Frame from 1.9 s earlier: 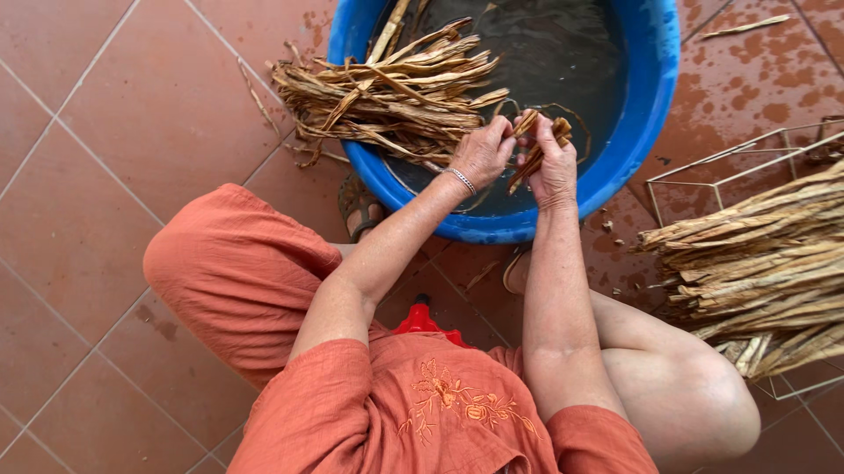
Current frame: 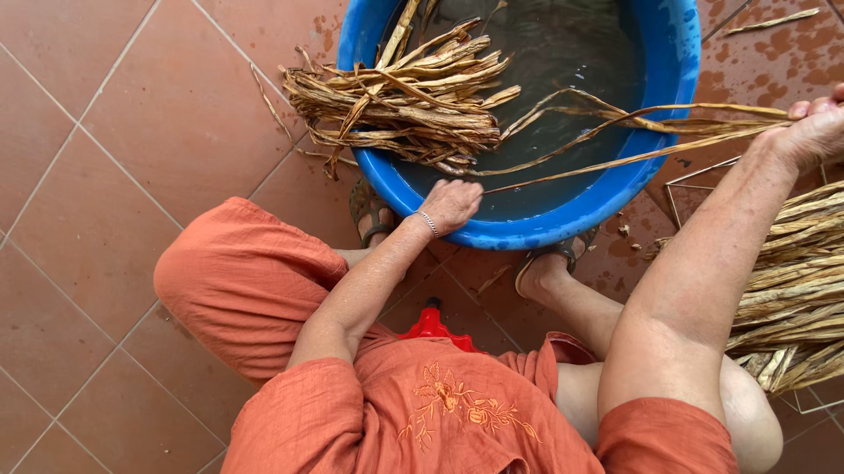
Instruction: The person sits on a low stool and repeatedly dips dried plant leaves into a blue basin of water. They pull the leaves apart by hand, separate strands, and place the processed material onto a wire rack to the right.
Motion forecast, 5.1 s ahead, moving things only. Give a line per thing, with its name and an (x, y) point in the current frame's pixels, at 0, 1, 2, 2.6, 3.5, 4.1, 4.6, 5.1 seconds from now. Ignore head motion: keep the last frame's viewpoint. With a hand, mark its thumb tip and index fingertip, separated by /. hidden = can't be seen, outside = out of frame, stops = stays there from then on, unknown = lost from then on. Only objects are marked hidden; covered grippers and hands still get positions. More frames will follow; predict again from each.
small bunch of long leaf strands: (673, 134) (620, 168) (565, 152) (591, 158) (607, 144) (604, 148) (577, 168) (551, 164)
left hand: (477, 201)/(473, 201) (465, 134)/(465, 131) (548, 131)/(552, 126) (543, 185)/(537, 186) (511, 160)/(513, 165) (540, 86)/(538, 79) outside (486, 116)/(481, 109)
right hand: outside (684, 96)/(677, 101) (559, 115)/(545, 117) (655, 114)/(640, 118) (614, 100)/(613, 105) (611, 97)/(608, 96) (590, 113)/(593, 116) (550, 127)/(539, 129)

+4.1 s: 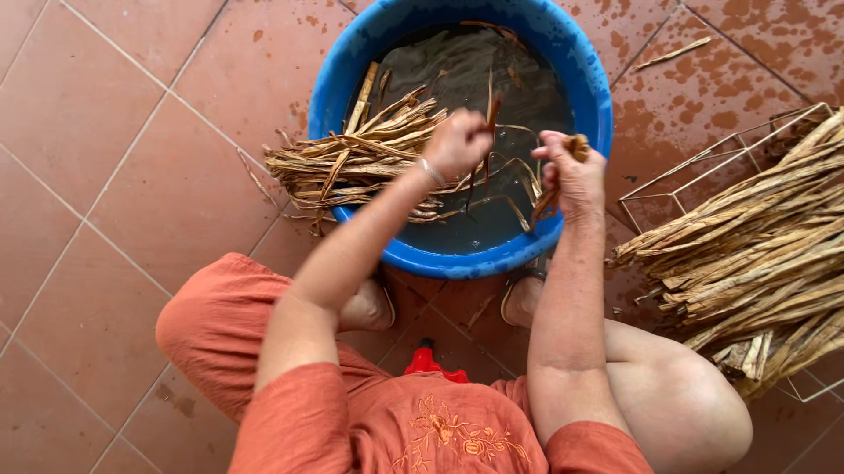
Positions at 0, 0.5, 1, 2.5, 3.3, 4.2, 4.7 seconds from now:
small bunch of long leaf strands: (554, 178) (538, 199) (516, 199) (558, 180) (613, 168) (528, 171) (509, 184)
left hand: (489, 135)/(487, 130) (417, 53)/(414, 52) (453, 166)/(448, 161) (535, 209)/(530, 215) (464, 243)/(461, 244) (416, 159)/(418, 155) (475, 197)/(466, 197)
right hand: (549, 136)/(547, 135) (539, 151)/(542, 153) (507, 168)/(500, 171) (602, 134)/(590, 136) (748, 114)/(729, 113) (513, 164)/(527, 157) (522, 152)/(510, 155)

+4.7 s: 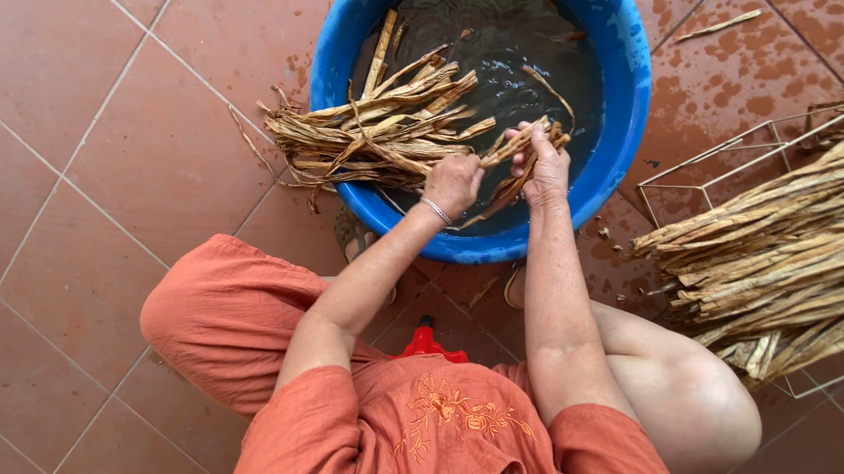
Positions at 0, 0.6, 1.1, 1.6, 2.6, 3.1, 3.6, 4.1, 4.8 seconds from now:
small bunch of long leaf strands: (521, 158) (548, 157) (545, 152) (546, 158) (621, 144) (626, 144) (506, 164) (531, 169) (544, 148)
left hand: (483, 170)/(473, 170) (536, 147)/(536, 134) (532, 137)/(529, 149) (527, 181)/(520, 187) (522, 218)/(516, 219) (469, 222)/(466, 223) (439, 211)/(431, 214) (452, 147)/(447, 143) (538, 125)/(534, 123)
right hand: (538, 124)/(525, 127) (548, 129)/(537, 118) (540, 124)/(523, 126) (564, 123)/(558, 128) (710, 88)/(711, 82) (827, 79)/(803, 79) (493, 150)/(496, 143) (516, 136)/(523, 132) (555, 113)/(541, 102)

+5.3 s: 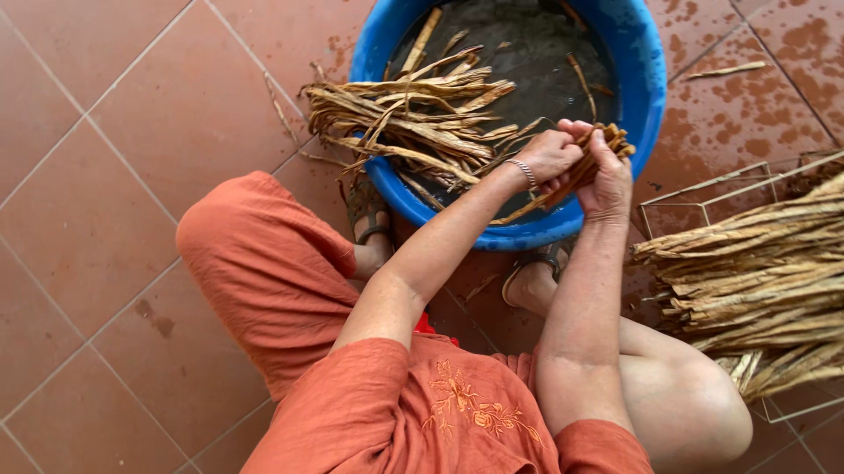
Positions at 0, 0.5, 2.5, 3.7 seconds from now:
small bunch of long leaf strands: (578, 169) (590, 167) (667, 177) (604, 180)
left hand: (574, 149)/(575, 165) (573, 180)/(563, 193) (462, 223)/(455, 222) (492, 112)/(492, 110)
right hand: (601, 131)/(580, 128) (633, 138)/(619, 142) unknown

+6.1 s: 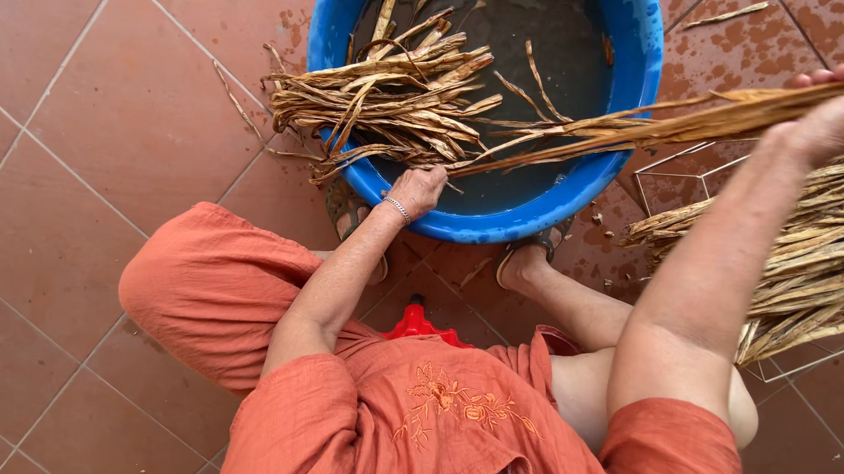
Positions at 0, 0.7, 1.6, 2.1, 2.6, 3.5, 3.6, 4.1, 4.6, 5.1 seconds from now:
small bunch of long leaf strands: (640, 132) (512, 150) (620, 44) (587, 141) outside hidden hidden hidden hidden hidden
left hand: (445, 178)/(438, 178) (435, 183)/(424, 181) (529, 130)/(523, 109) (446, 130)/(445, 111) unknown

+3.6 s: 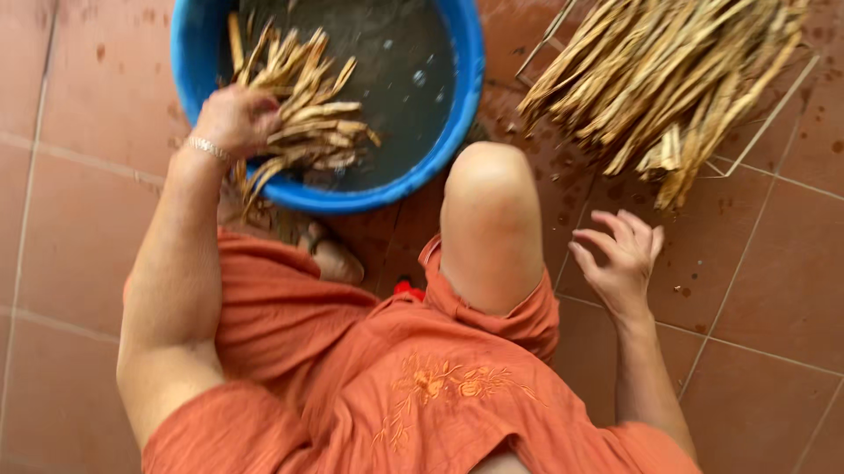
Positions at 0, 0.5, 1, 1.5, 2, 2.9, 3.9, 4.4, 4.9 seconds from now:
large bundle of dried leaves: (293, 112) (293, 112) (293, 112) (293, 112) (293, 112) hidden (279, 150) (270, 141) (270, 141)
single dried leaf strand: hidden hidden hidden hidden hidden hidden hidden (414, 85) (389, 62)
left hand: (281, 117)/(276, 107) (298, 131)/(294, 122) (295, 137)/(295, 132) (261, 108)/(259, 108) (318, 151)/(250, 90) unknown
right hand: (570, 247)/(576, 232) (550, 290)/(541, 289) (576, 195)/(576, 199) (569, 45)/(573, 30) (396, 143)/(397, 136) (393, 101)/(394, 103) (390, 102)/(388, 109) (413, 70)/(419, 58) (395, 50)/(380, 54)

